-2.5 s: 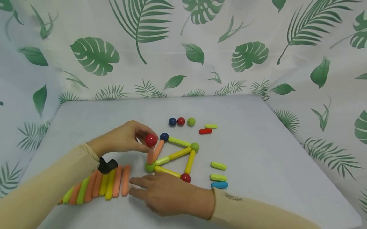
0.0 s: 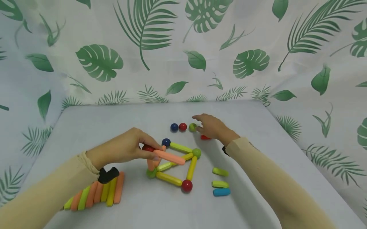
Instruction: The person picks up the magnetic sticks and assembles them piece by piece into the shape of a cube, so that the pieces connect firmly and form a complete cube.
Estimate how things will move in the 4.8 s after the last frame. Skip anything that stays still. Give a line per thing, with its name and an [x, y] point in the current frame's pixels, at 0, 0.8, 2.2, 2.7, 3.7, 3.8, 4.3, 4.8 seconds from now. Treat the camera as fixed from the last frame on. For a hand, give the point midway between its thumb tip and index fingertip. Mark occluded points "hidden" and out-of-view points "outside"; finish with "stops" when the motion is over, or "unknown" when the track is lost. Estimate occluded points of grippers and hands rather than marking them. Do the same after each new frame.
green magnetic ball: [193, 127] [196, 167] [194, 161] [193, 161] [192, 160] [192, 160] [193, 162] [195, 164]
long orange stick: [119, 188] [119, 188] [119, 188] [118, 186] [172, 213] [183, 202] [192, 175] [190, 176]
left hand: [167, 154] [169, 156] [174, 157] [174, 155] [173, 155] [174, 155] [175, 156] [175, 158]
right hand: [200, 124] [198, 166] unknown

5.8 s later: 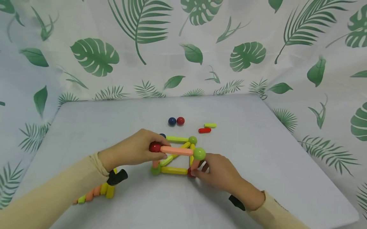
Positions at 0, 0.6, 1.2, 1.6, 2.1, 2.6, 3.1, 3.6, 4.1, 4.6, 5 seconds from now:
magnetic stick and ball frame: [175, 156] [180, 154] stops
short lime stick: hidden hidden [218, 164] [222, 165] [181, 165] [178, 165] [174, 158] [175, 154] stops
long orange stick: [177, 151] [184, 144] stops
green magnetic ball: [200, 153] [205, 143] stops
long orange stick: [196, 165] [202, 157] [202, 158] [203, 158] [204, 155] [202, 156] [203, 155] [204, 154] [202, 154] [202, 157] [202, 158]
right hand: [200, 171] [206, 164] [226, 168] [228, 170] [186, 171] [183, 169] [179, 160] [180, 156] [179, 156] [174, 183] [135, 217]

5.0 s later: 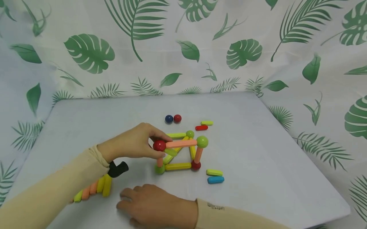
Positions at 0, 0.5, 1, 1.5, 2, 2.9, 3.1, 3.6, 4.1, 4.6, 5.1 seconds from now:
magnetic stick and ball frame: [178, 151] [176, 151] [177, 151] [177, 151] [177, 152] [176, 152] [177, 153] [178, 151] [179, 152] [179, 158] [176, 159]
long orange stick: [181, 144] [180, 143] [180, 142] [180, 143] [180, 144] [180, 144] [180, 144] [180, 142] [182, 145] [179, 151] [169, 150]
green magnetic ball: [202, 142] [201, 141] [201, 141] [201, 142] [201, 143] [201, 142] [202, 144] [201, 140] [203, 145] [200, 162] [177, 171]
long orange stick: [198, 155] [197, 155] [198, 155] [198, 152] [199, 151] [196, 156] [198, 157] [198, 153] [199, 157] [196, 173] [174, 183]
long yellow stick: [107, 186] [115, 183] [145, 195] [183, 165] [183, 161] [181, 159] [183, 160] [185, 158] [186, 160] [183, 169] [169, 170]
left hand: [174, 149] [173, 148] [173, 147] [173, 148] [173, 149] [172, 149] [173, 150] [173, 149] [172, 148] [171, 143] [173, 137]
right hand: [132, 215] [127, 217] [156, 195] [190, 166] [190, 162] [203, 165] [205, 164] [198, 165] [200, 169] [198, 181] [177, 190]

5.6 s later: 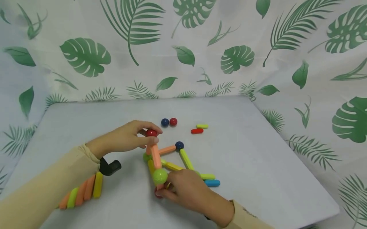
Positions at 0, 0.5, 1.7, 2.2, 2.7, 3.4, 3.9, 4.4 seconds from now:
short lime stick: [208, 176] [207, 175] [213, 173] [218, 158] stops
short blue stick: [212, 183] [212, 183] [215, 179] [215, 162] stops
long yellow stick: [98, 185] [98, 185] [98, 185] [98, 185] [98, 185] [100, 177] [126, 205] [173, 222]
left hand: [166, 136] [167, 136] [164, 137] [164, 137] [162, 133] [162, 134] [161, 134] [158, 134]
right hand: [169, 192] [205, 176] [216, 178] [218, 160] outside [104, 213] outside [175, 225]

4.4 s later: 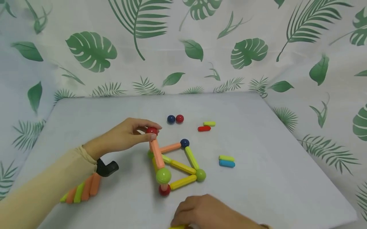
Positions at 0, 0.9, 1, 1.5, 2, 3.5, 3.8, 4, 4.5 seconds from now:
magnetic stick and ball frame: [172, 163] [174, 163] [173, 162] [174, 158] [176, 159] [176, 162] [176, 163] [175, 162] [169, 146]
long orange stick: [157, 153] [159, 154] [159, 154] [153, 140] [156, 142] [156, 142] [156, 142] [154, 139] [151, 119]
long orange stick: [164, 187] [166, 187] [166, 187] hidden hidden hidden hidden hidden [152, 160]
long yellow stick: [178, 227] [190, 171] [190, 170] [189, 165] [191, 164] [190, 167] [190, 169] [186, 166] [173, 143]
red magnetic ball: [179, 119] [179, 119] [179, 119] [179, 119] [179, 119] [210, 158] [211, 159] [207, 156] [195, 140]
left hand: [164, 133] [168, 133] [169, 133] [188, 173] [186, 172] [186, 172] [186, 172] [183, 168] [172, 146]
right hand: [180, 227] [198, 171] [198, 170] [196, 165] [192, 118] unknown

